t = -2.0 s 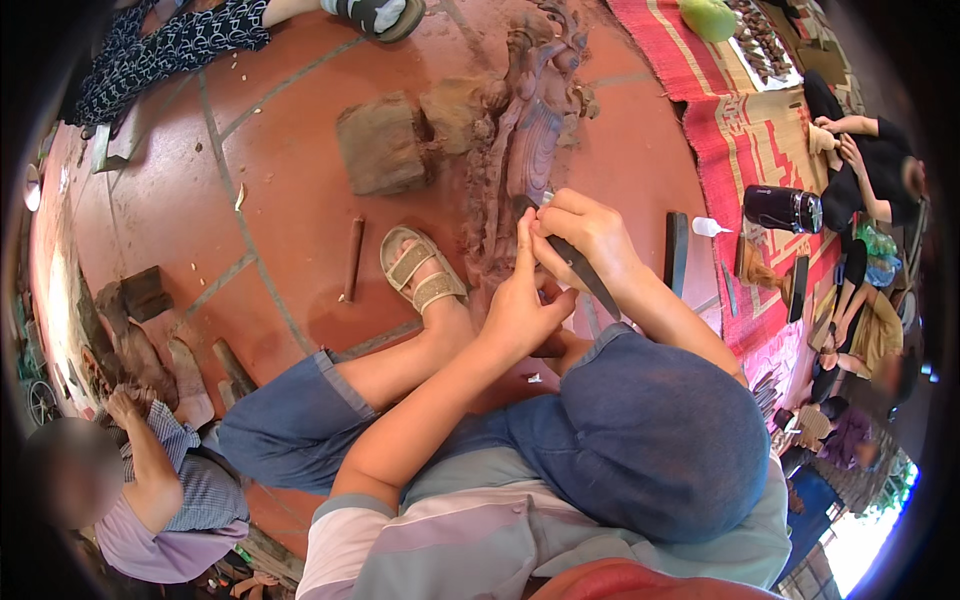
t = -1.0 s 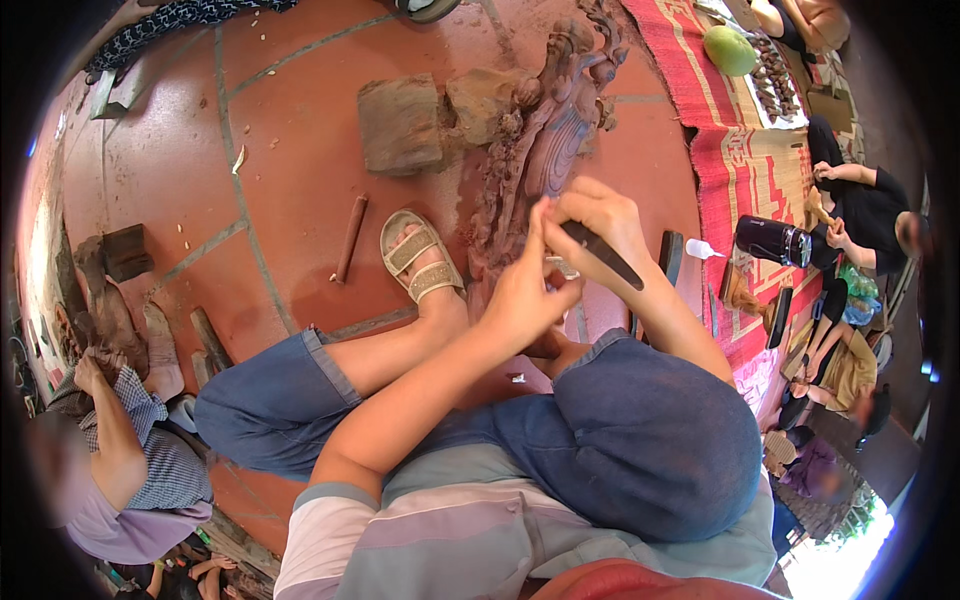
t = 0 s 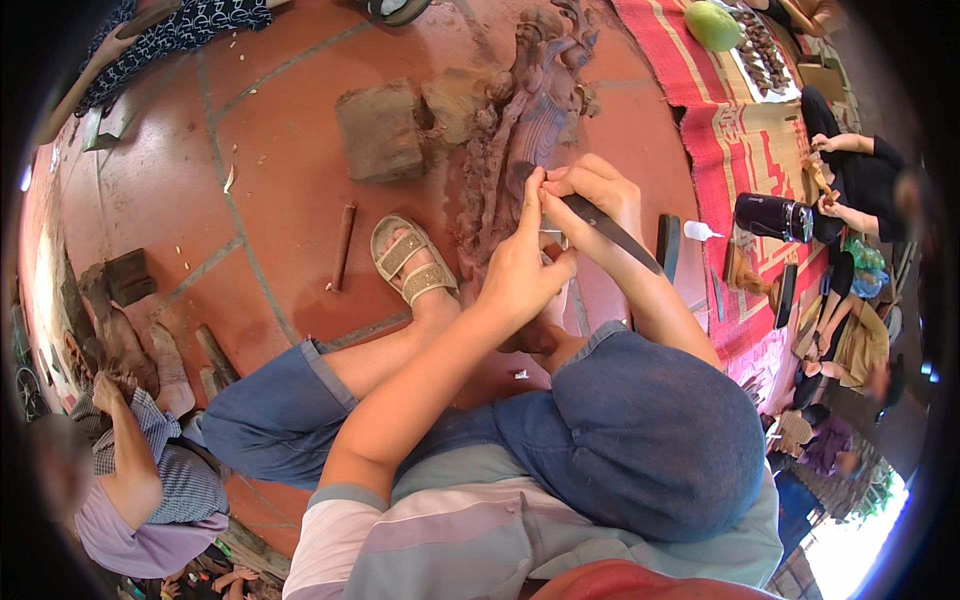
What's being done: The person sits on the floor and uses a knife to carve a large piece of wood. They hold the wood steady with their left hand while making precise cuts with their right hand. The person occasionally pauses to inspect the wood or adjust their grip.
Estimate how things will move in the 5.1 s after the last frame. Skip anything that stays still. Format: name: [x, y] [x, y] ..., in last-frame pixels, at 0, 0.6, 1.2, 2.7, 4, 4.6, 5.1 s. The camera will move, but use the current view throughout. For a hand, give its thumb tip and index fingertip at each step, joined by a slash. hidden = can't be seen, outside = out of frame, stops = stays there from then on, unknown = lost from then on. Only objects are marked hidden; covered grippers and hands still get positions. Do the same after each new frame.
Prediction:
flat dark metal carving knife: [594, 219] [622, 224] [615, 229] [570, 228] [636, 218] [598, 257] [602, 193]
left hand: [565, 262]/[526, 173] [579, 270]/[549, 174] [574, 277]/[544, 186] [554, 259]/[503, 188] [531, 259]/[501, 205] [450, 282]/[430, 236] [454, 277]/[442, 234]
right hand: [552, 200]/[557, 195] [572, 198]/[577, 193] [567, 205]/[569, 202] [534, 205]/[544, 205] [593, 204]/[599, 198] [558, 232]/[562, 227] [568, 156]/[573, 154]

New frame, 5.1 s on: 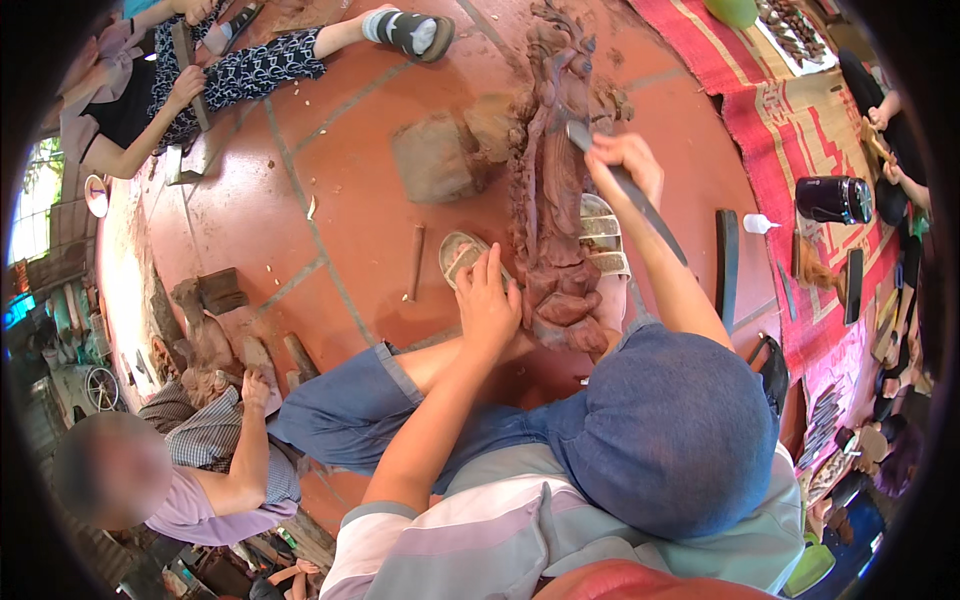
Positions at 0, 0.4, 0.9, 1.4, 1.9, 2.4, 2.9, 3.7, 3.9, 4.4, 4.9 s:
flat dark metal carving knife: [630, 189] [637, 193] [636, 246] [571, 266] [613, 222] [669, 205] [639, 194] [580, 176] [586, 157] [588, 143] [580, 138]
left hand: [512, 285]/[495, 246] [516, 279]/[499, 241] [568, 264]/[569, 241] [553, 271]/[558, 262] [597, 226]/[599, 201] [611, 222]/[601, 193] [613, 187]/[600, 141] [594, 233]/[571, 165] [599, 223]/[576, 152] [602, 212]/[583, 141] [596, 202]/[580, 133]
right hand: [591, 159]/[596, 156] [597, 154]/[601, 157] [605, 246]/[615, 243] [644, 226]/[629, 217] [639, 237]/[626, 212] [678, 213]/[666, 196] [671, 205]/[670, 179] [607, 210]/[590, 175] [608, 191]/[595, 158] [612, 189]/[600, 157] [607, 186]/[594, 152]

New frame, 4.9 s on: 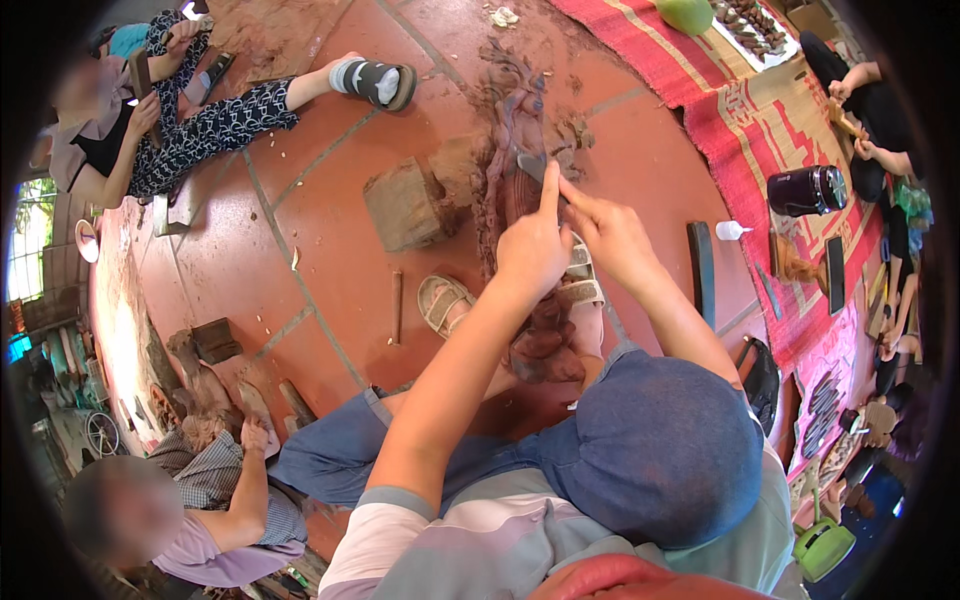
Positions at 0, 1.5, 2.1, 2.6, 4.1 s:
flat dark metal carving knife: [546, 177] [537, 195] [534, 168] [561, 202] [550, 185]
left hand: [568, 237]/[547, 171] [556, 249]/[536, 182] [564, 241]/[535, 168] [487, 333]/[458, 299] [495, 336]/[468, 303]
right hand: [576, 221]/[560, 189] [567, 230]/[553, 199] [574, 213]/[556, 181] [577, 216]/[566, 188] [560, 210]/[552, 188]

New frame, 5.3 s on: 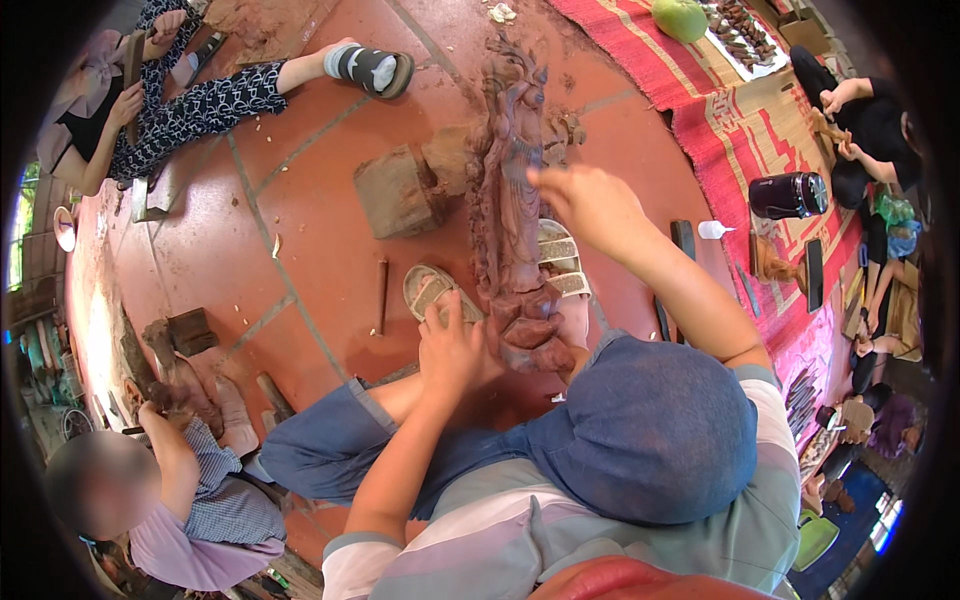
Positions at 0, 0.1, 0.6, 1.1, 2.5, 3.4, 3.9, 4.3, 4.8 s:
flat dark metal carving knife: [528, 169] [525, 158] [528, 161] [518, 169] [520, 172] [519, 175] [519, 143] [514, 183] [517, 156]
right hand: [552, 190]/[538, 175] [552, 186]/[538, 170] [548, 192]/[535, 171] [546, 198]/[533, 179] [552, 190]/[530, 164] [552, 202]/[532, 180] [560, 197]/[530, 158] [557, 216]/[525, 182] [559, 196]/[525, 160]

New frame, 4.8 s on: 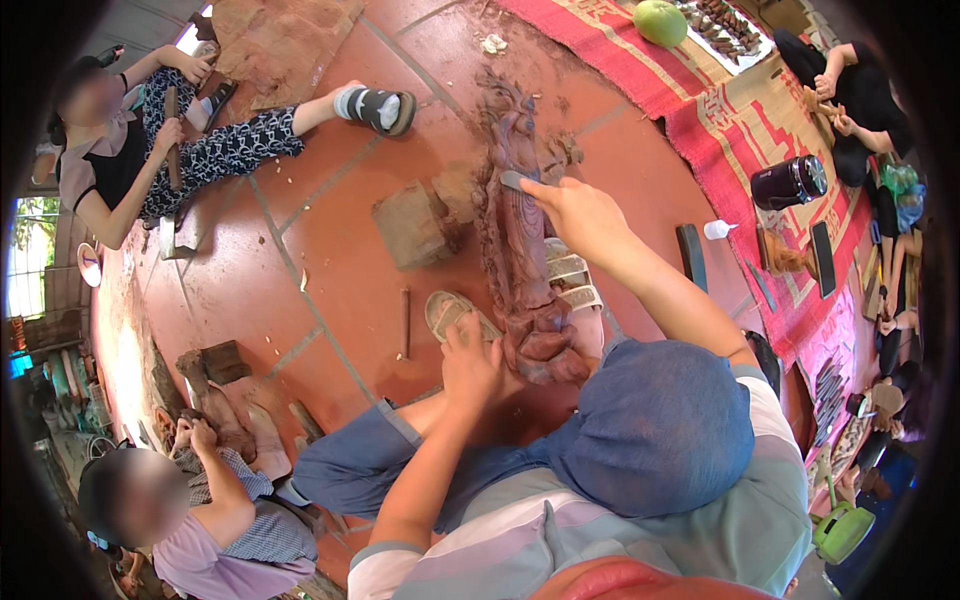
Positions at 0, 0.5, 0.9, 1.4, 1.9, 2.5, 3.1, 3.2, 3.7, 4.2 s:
flat dark metal carving knife: [518, 181] [518, 209] [511, 186] [520, 203] [539, 245] [521, 181] [530, 186] [529, 177] [547, 205] [524, 185]
left hand: [498, 341]/[474, 311] [497, 342]/[473, 312] [497, 344]/[474, 314] [499, 334]/[473, 307] [487, 330]/[455, 336] [509, 354]/[480, 330] [510, 344]/[487, 320] [518, 347]/[493, 316] [542, 372]/[508, 312] [541, 373]/[507, 313]
right hand: [561, 215]/[525, 184] [562, 232]/[529, 202] [557, 219]/[524, 192] [539, 222]/[523, 206] [545, 264]/[535, 246] [538, 201]/[533, 183] [545, 209]/[540, 196] [543, 198]/[539, 183] [553, 211]/[549, 196] [537, 196]/[532, 182]

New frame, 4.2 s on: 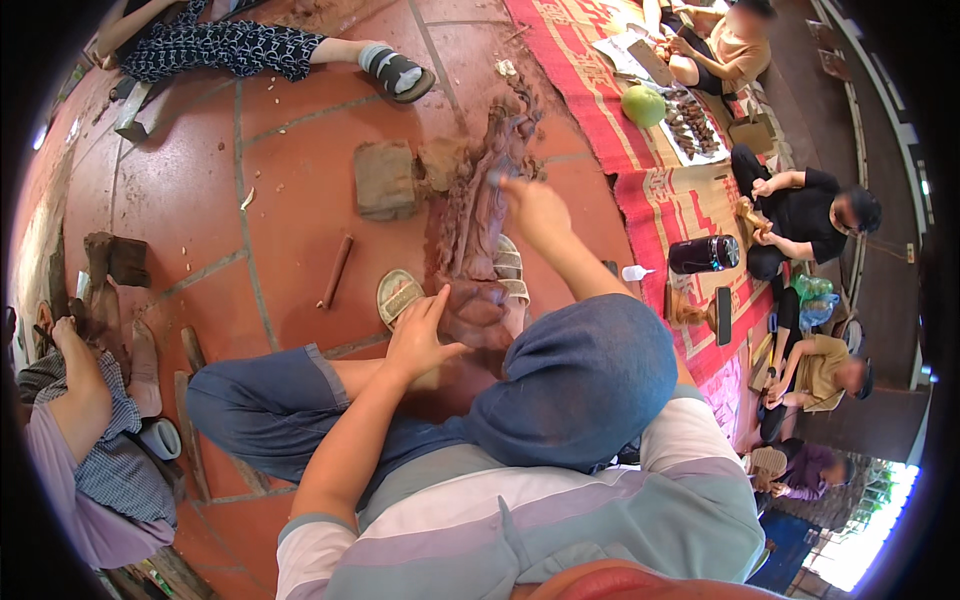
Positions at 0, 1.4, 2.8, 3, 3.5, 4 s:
flat dark metal carving knife: [499, 180] [501, 191] [510, 164] [496, 187] [514, 158] [508, 199]

